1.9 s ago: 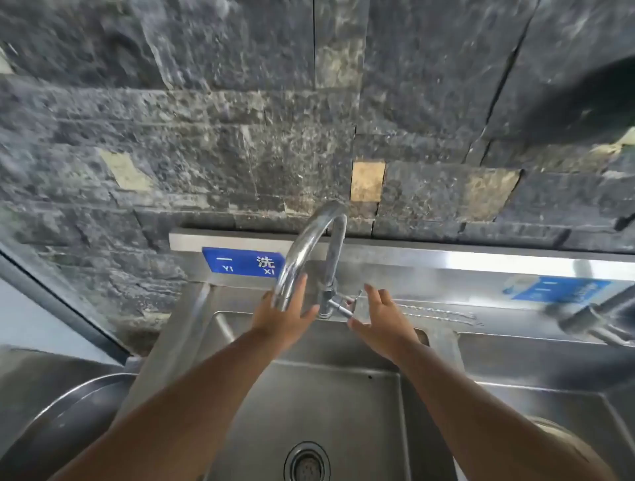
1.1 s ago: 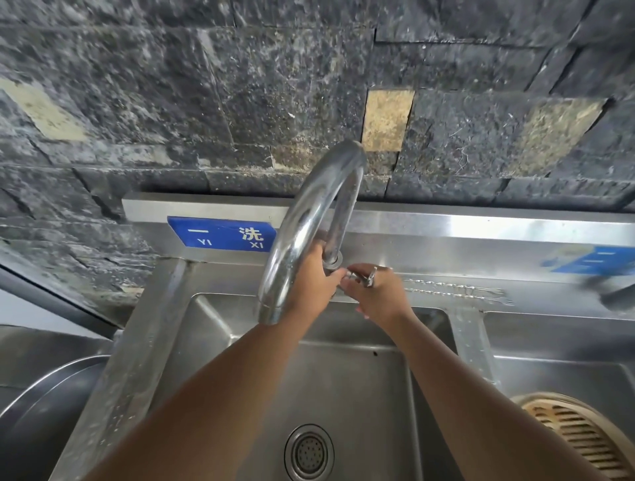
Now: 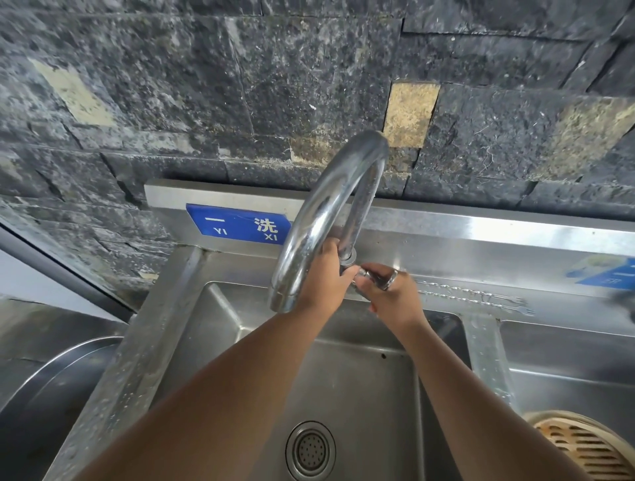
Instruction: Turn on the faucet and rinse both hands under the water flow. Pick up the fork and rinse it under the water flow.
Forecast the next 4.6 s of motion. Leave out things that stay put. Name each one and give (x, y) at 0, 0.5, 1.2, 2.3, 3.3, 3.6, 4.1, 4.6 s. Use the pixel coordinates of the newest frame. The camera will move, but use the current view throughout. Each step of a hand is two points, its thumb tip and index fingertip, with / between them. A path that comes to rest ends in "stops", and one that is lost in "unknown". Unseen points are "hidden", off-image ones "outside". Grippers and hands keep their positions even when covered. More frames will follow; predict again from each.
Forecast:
long twisted metal fork: (466, 300) (466, 300) (466, 300) (466, 300) (444, 295) (439, 295) (427, 345) (303, 446)
left hand: (354, 264)/(343, 252) (355, 265)/(340, 251) (356, 266)/(341, 252) (349, 293)/(334, 258) (412, 349)/(401, 295) (409, 357)/(401, 298) (415, 353)/(405, 337) (285, 409)/(292, 415)
right hand: (357, 274)/(355, 267) (357, 274)/(353, 268) (358, 275)/(353, 271) (378, 308)/(390, 283) (470, 298)/(460, 295) (465, 297)/(456, 294) (455, 353)/(452, 352) (301, 446)/(307, 447)

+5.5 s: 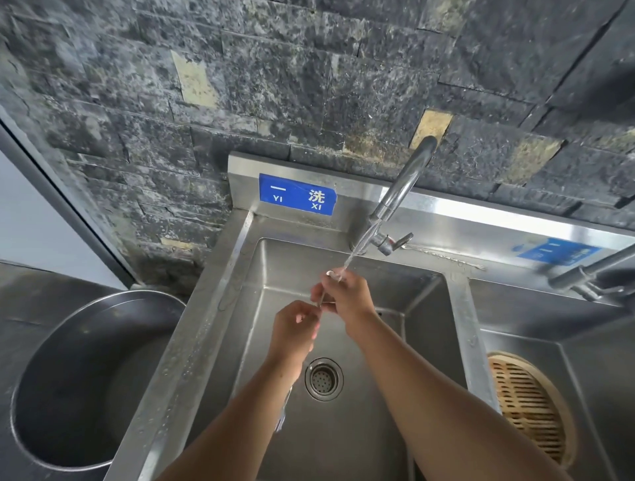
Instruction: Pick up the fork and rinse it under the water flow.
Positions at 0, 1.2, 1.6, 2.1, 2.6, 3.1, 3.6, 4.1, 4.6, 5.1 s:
long twisted metal fork: (306, 342) (328, 303) (343, 278) (346, 266) (342, 274) (335, 279) (335, 286) (321, 296) (318, 318) (309, 335)
left hand: (315, 318)/(319, 321) (336, 267)/(345, 282) (336, 286)/(346, 301) (331, 287)/(338, 304) (326, 308)/(337, 317) (320, 309)/(334, 314) (324, 311)/(341, 310) (306, 326)/(319, 328) (302, 355)/(310, 364) (288, 377)/(297, 386)
right hand: (323, 278)/(320, 281) (347, 242)/(336, 244) (367, 220)/(355, 224) (371, 203)/(362, 202) (377, 206)/(365, 203) (338, 269)/(327, 273) (328, 302)/(319, 299) (325, 275)/(327, 282) (340, 274)/(339, 282) (340, 267)/(335, 285)

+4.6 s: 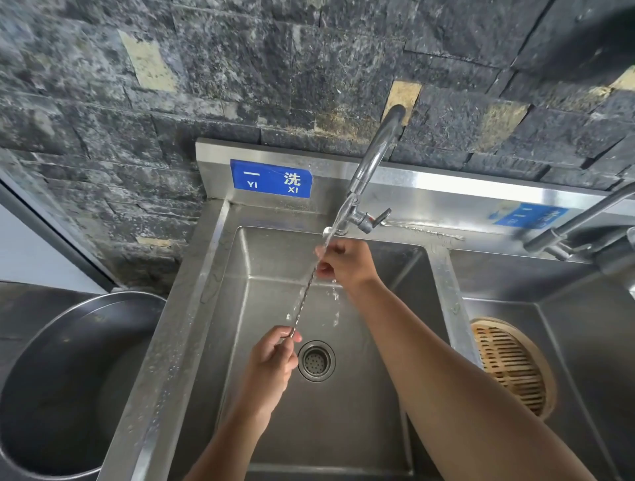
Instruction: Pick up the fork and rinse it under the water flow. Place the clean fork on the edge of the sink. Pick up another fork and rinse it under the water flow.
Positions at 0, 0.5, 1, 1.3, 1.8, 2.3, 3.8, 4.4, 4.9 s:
long twisted metal fork: (303, 300) (294, 318) (392, 330) (461, 332) (463, 299) (460, 292) stops
long twisted metal fork: (424, 230) (424, 230) (424, 230) (424, 230) (424, 230) (424, 230) (419, 231) (436, 240) (341, 301)
left hand: (289, 337)/(297, 345) (276, 359)/(286, 368) (389, 367)/(396, 370) (456, 369)/(464, 366) (465, 320)/(464, 316) (464, 312)/(463, 306) (406, 272)/(406, 235) (435, 247)/(430, 247) (335, 282)/(339, 283)
right hand: (320, 255)/(320, 262) (319, 247)/(316, 265) (397, 260)/(390, 267) (455, 270)/(447, 271) (448, 252)/(454, 257) (446, 249)/(452, 262) (439, 230)/(431, 231) (458, 245)/(450, 238) (354, 306)/(356, 308)

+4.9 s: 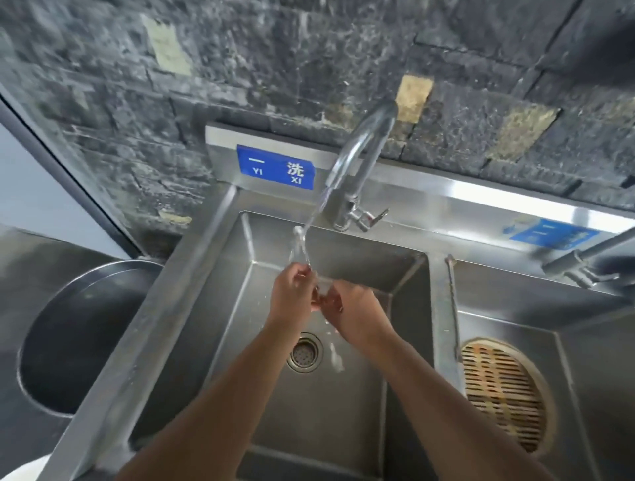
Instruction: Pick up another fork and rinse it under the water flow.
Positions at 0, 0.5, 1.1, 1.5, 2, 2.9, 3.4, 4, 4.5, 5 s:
long twisted metal fork: (317, 296) (274, 323) (269, 321) (273, 315) (281, 304) (295, 264) (304, 246) (310, 239) (312, 243) (286, 285)
left hand: (314, 276)/(316, 277) (281, 304)/(284, 307) (275, 299)/(275, 305) (277, 296)/(279, 303) (286, 283)/(296, 281) (303, 232)/(314, 248) (302, 242)/(309, 258) (287, 271)/(289, 284) (295, 275)/(301, 289) (302, 233)/(313, 243)
right hand: (329, 303)/(331, 304) (280, 280)/(288, 259) (287, 253)/(278, 258) (292, 251)/(288, 262) (289, 254)/(285, 256) (311, 219)/(307, 229) (330, 195)/(321, 207) (354, 181)/(338, 179) (343, 182)/(330, 179) (307, 216)/(297, 233)

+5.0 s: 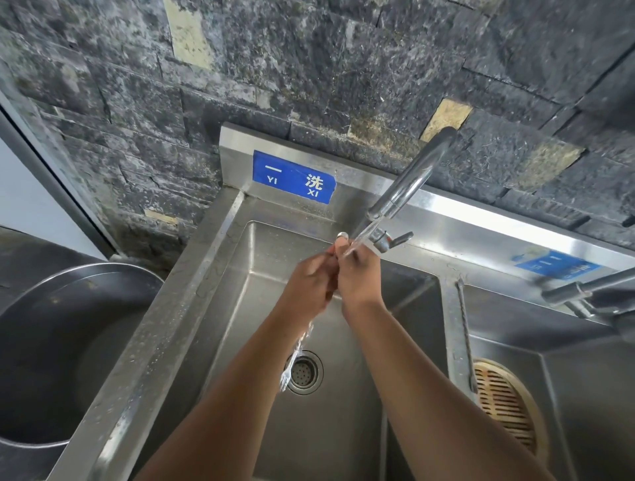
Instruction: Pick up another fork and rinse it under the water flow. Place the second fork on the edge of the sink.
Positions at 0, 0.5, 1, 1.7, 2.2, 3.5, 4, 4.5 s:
long twisted metal fork: (313, 312) (344, 267) (341, 263) (423, 315) (477, 334) (449, 326) (448, 326) (452, 310)
left hand: (336, 258)/(350, 271) (341, 262)/(348, 283) (321, 290)/(323, 310) (397, 363)/(407, 357) (474, 380)/(475, 376) (454, 366)/(454, 360) (451, 365)/(453, 362) (404, 293)/(407, 292)
right hand: (339, 239)/(329, 257) (372, 216)/(361, 213) (386, 202)/(380, 193) (455, 247)/(450, 248) (485, 277)/(483, 276) (447, 275)/(445, 276) (448, 275)/(445, 275) (438, 259)/(438, 252)

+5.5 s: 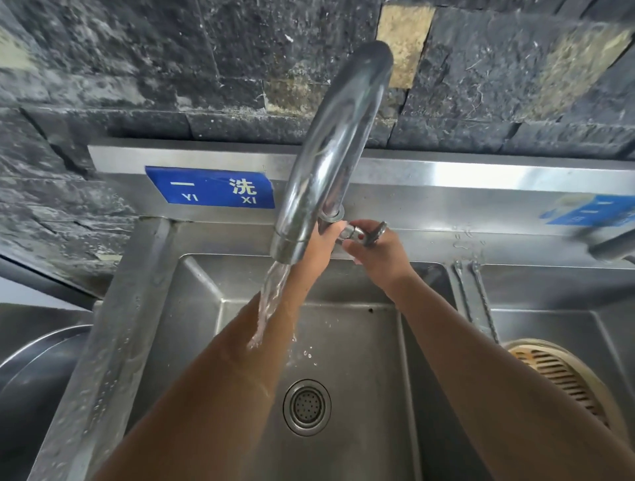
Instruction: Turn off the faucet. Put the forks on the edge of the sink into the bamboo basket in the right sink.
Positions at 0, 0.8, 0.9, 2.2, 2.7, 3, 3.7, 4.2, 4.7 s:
long twisted metal fork: (486, 307) (486, 307) (486, 307) (486, 307) (486, 307) (486, 307) (486, 307) (486, 307) (483, 338)
left hand: (340, 221)/(335, 209) (341, 223)/(322, 200) (343, 224)/(325, 200) (340, 226)/(329, 205) (340, 225)/(332, 207) (341, 224)/(326, 205) (417, 331)/(402, 301) (566, 428)/(465, 392) (512, 424)/(468, 407)
right hand: (345, 243)/(346, 229) (341, 239)/(345, 234) (341, 239)/(345, 237) (341, 240)/(350, 246) (341, 240)/(349, 246) (341, 241)/(351, 246) (464, 321)/(461, 316) (538, 363)/(536, 352) (499, 333)/(513, 349)

